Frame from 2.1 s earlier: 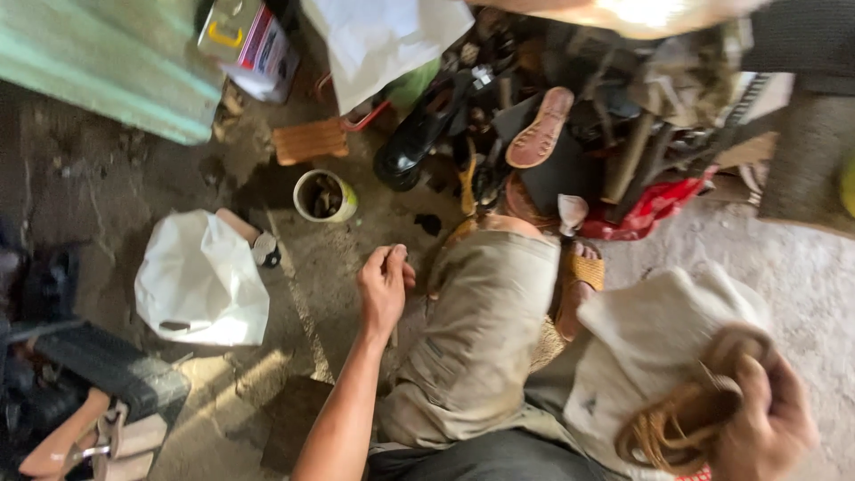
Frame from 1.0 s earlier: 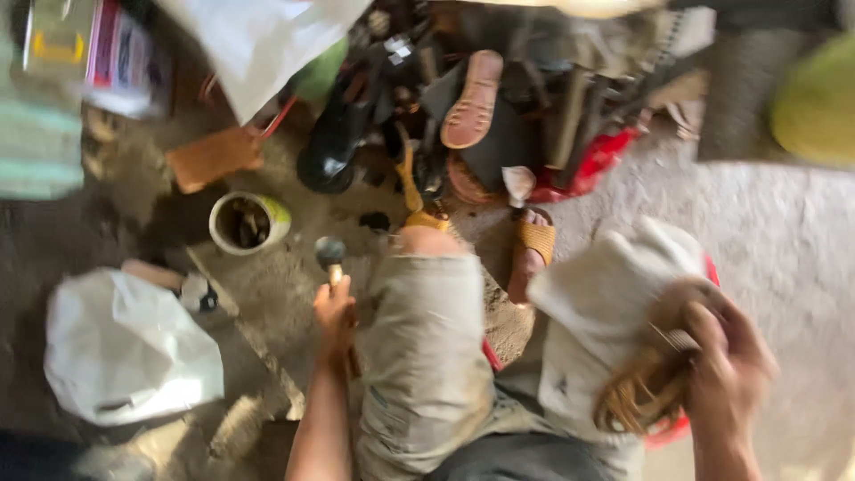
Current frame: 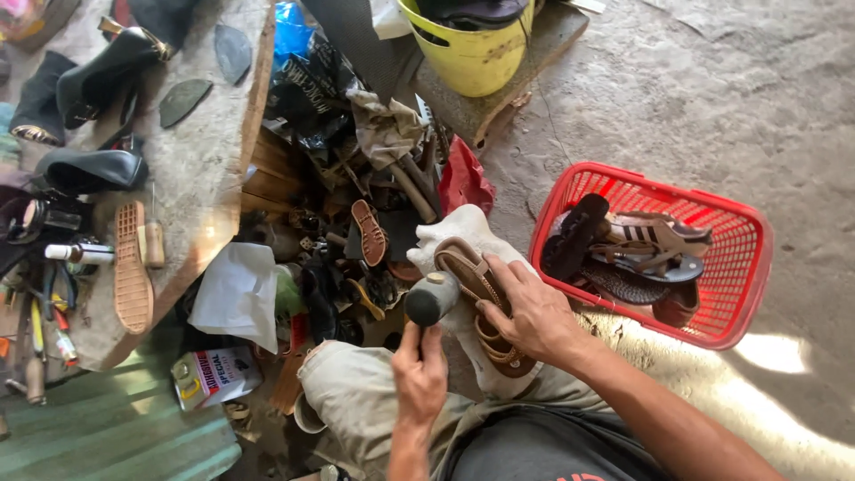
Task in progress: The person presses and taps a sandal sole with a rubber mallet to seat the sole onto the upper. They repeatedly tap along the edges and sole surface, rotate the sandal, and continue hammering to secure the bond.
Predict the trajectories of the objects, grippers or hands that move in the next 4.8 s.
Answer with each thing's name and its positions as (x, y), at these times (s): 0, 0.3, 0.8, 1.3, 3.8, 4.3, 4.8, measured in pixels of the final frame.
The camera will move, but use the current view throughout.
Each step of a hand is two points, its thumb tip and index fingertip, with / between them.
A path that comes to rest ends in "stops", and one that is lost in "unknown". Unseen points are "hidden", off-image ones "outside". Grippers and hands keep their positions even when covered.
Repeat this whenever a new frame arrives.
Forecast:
brown sandal with gold straps: (484, 305) (483, 309) (481, 317) (490, 315) hidden hidden (405, 388)
rubber mallet with wooden handle: (430, 302) (436, 306) (411, 305) (413, 300) hidden hidden (310, 423)
dirty beige rag: (385, 128) (385, 128) (385, 128) (385, 128) (385, 128) (388, 129) (364, 136)
left hand: (435, 330)/(440, 315) (442, 332)/(444, 312) (415, 335)/(424, 325) (418, 321)/(424, 323) unknown
right hand: (480, 304)/(485, 252) (478, 310)/(480, 258) (473, 303)/(468, 257) (480, 300)/(460, 266) (409, 173)/(410, 168) (402, 167)/(402, 153) (334, 111)/(316, 74)

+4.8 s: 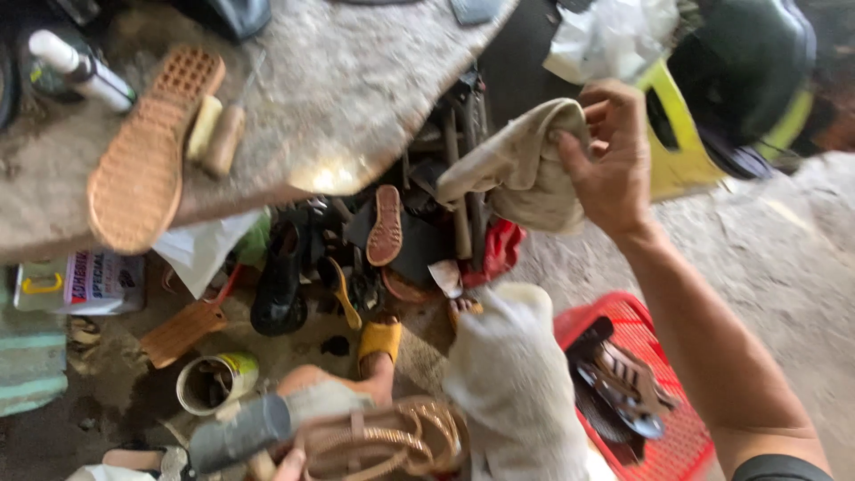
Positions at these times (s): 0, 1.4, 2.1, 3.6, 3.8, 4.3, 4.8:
brown sandal with gold straps: (381, 438) (373, 442) (368, 439) (558, 427) (560, 422) (547, 396) (547, 395)
rubber mallet with wooden handle: (243, 434) (240, 451) (235, 446) (489, 352) (503, 398) (502, 439) (507, 447)
white towel: (514, 381) (514, 381) (574, 268) (499, 323) stops
dirty beige rag: (528, 167) (579, 401) (624, 379) hidden hidden hidden hidden
left hand: (286, 454)/(292, 452) (292, 457)/(304, 459) (287, 459)/(299, 466) (505, 387)/(489, 379) (505, 443)/(495, 420) outside/(486, 459) (512, 469)/(512, 456)
right hand: (555, 137)/(584, 92) (624, 390)/(604, 396) (646, 305)/(633, 282) (581, 424)/(573, 398) (580, 406)/(580, 377) (567, 396)/(568, 371) (572, 399)/(572, 364)

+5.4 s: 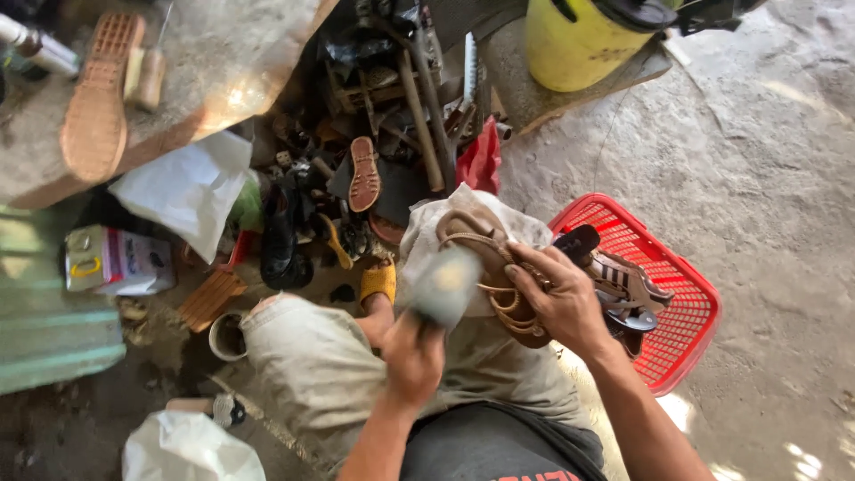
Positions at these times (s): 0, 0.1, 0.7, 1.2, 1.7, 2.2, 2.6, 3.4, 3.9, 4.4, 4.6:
brown sandal with gold straps: (497, 275) (497, 271) (496, 275) (510, 292) (505, 293) (521, 309) (525, 305) (494, 270) (537, 269) (519, 256) (489, 231)
rubber mallet with wooden handle: (442, 289) (454, 282) (412, 267) (452, 268) (442, 270) (413, 287) (429, 262) (411, 272) (439, 284) (456, 310) (457, 316)
left hand: (437, 325)/(440, 303) (447, 306)/(448, 285) (415, 298)/(425, 293) (441, 297)/(447, 278) (442, 296)/(444, 291) (421, 316)/(423, 306) (427, 290)/(431, 283) (416, 309)/(424, 308) (432, 311)/(437, 307) (451, 337)/(445, 310) (455, 343)/(452, 326)
right hand: (513, 273)/(511, 244) (515, 272)/(512, 242) (487, 265)/(510, 227) (495, 248)/(509, 232) (490, 251)/(499, 235) (501, 275)/(507, 251) (496, 273)/(522, 266) (490, 268)/(488, 251) (498, 287)/(475, 273) (522, 294)/(545, 262) (474, 279)/(520, 242)

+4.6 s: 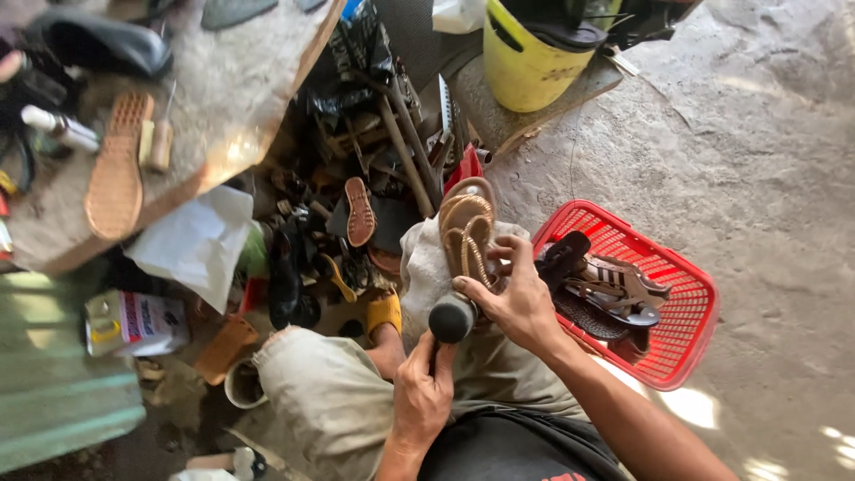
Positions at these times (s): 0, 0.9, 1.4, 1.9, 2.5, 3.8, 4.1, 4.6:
brown sandal with gold straps: (468, 238) (470, 250) (480, 254) (481, 258) (475, 260) (480, 289) (483, 290) (504, 304)
rubber mallet with wooden handle: (450, 321) (437, 301) (463, 316) (446, 302) (440, 278) (420, 291) stops
left hand: (450, 345)/(447, 331) (437, 333)/(436, 319) (454, 342)/(446, 316) (446, 330)/(440, 309) (437, 303)/(441, 292) (432, 318)/(432, 302) (430, 315)/(434, 314) (425, 323)/(433, 329)
right hand: (459, 282)/(498, 244) (476, 283)/(487, 272) (478, 276)/(488, 254) (482, 278)/(478, 259) (465, 286)/(486, 223) (458, 255)/(481, 207) (456, 257)/(475, 205) (479, 275)/(488, 224)

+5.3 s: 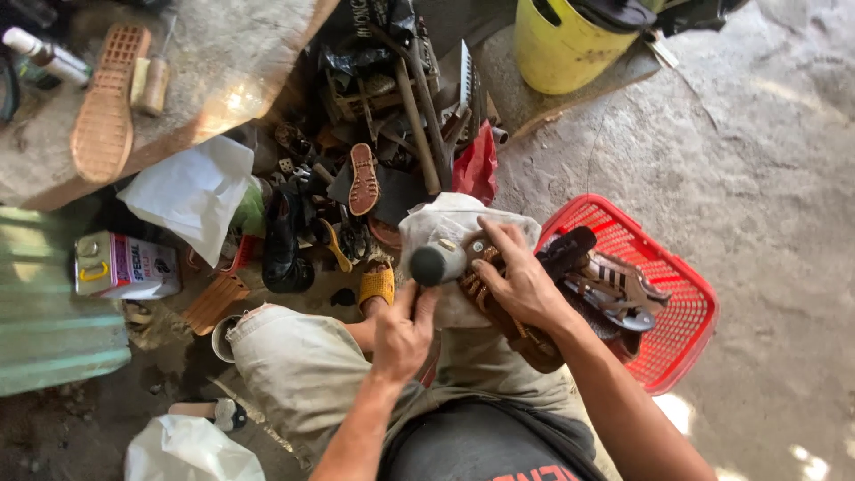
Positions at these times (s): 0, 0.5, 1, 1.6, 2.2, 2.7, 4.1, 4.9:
brown sandal with gold straps: (510, 305) (506, 304) (502, 281) (503, 273) (499, 275) (500, 273) (499, 263) (503, 276)
rubber mallet with wooden handle: (436, 265) (441, 269) (405, 275) (433, 260) (427, 237) (435, 234) (407, 266) (416, 253)
left hand: (432, 292)/(438, 292) (434, 290)/(434, 273) (419, 300)/(430, 302) (419, 282)/(429, 279) (416, 267)/(423, 261) (430, 263)/(434, 248) (423, 289)/(430, 298) (418, 290)/(430, 289)
right hand: (475, 263)/(481, 213) (482, 277)/(505, 249) (473, 274)/(475, 242) (477, 268)/(494, 246) (475, 274)/(490, 251) (479, 272)/(487, 246) (481, 252)/(500, 225) (473, 225)/(504, 222)

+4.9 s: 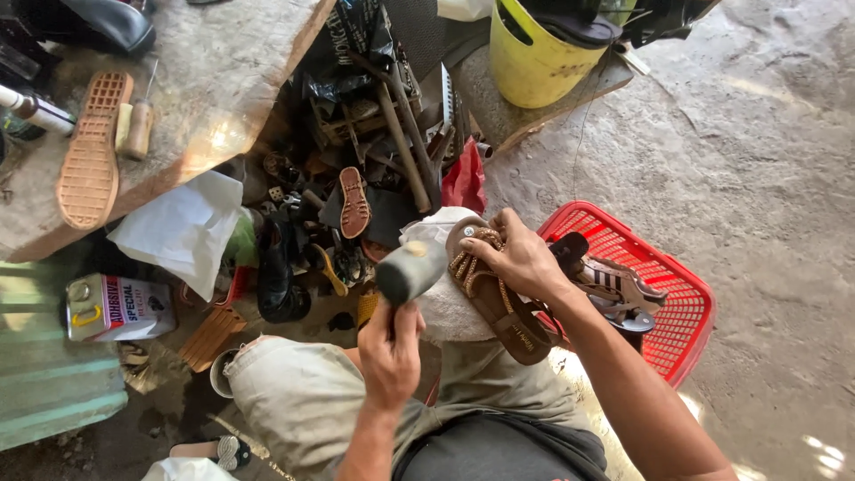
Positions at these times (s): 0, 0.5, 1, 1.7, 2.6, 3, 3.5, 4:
brown sandal with gold straps: (497, 290) (478, 263) (474, 266) (464, 245) (480, 226) (492, 219) (505, 223) (498, 233)
rubber mallet with wooden handle: (409, 274) (429, 263) (402, 288) (390, 261) (420, 285) (414, 281) (422, 294) (433, 287)
left hand: (413, 311)/(425, 309) (426, 301)/(430, 290) (411, 319)/(419, 323) (404, 291)/(417, 308) (422, 314)/(425, 296) (414, 313)/(422, 305) (421, 325)/(426, 315) (429, 309)/(425, 287)
right hand: (463, 243)/(493, 237) (456, 212)/(482, 206) (462, 211)/(486, 212) (461, 187)/(484, 186) (494, 172)/(513, 179) (500, 192)/(511, 185) (520, 198)/(535, 188) (498, 308)/(463, 239)

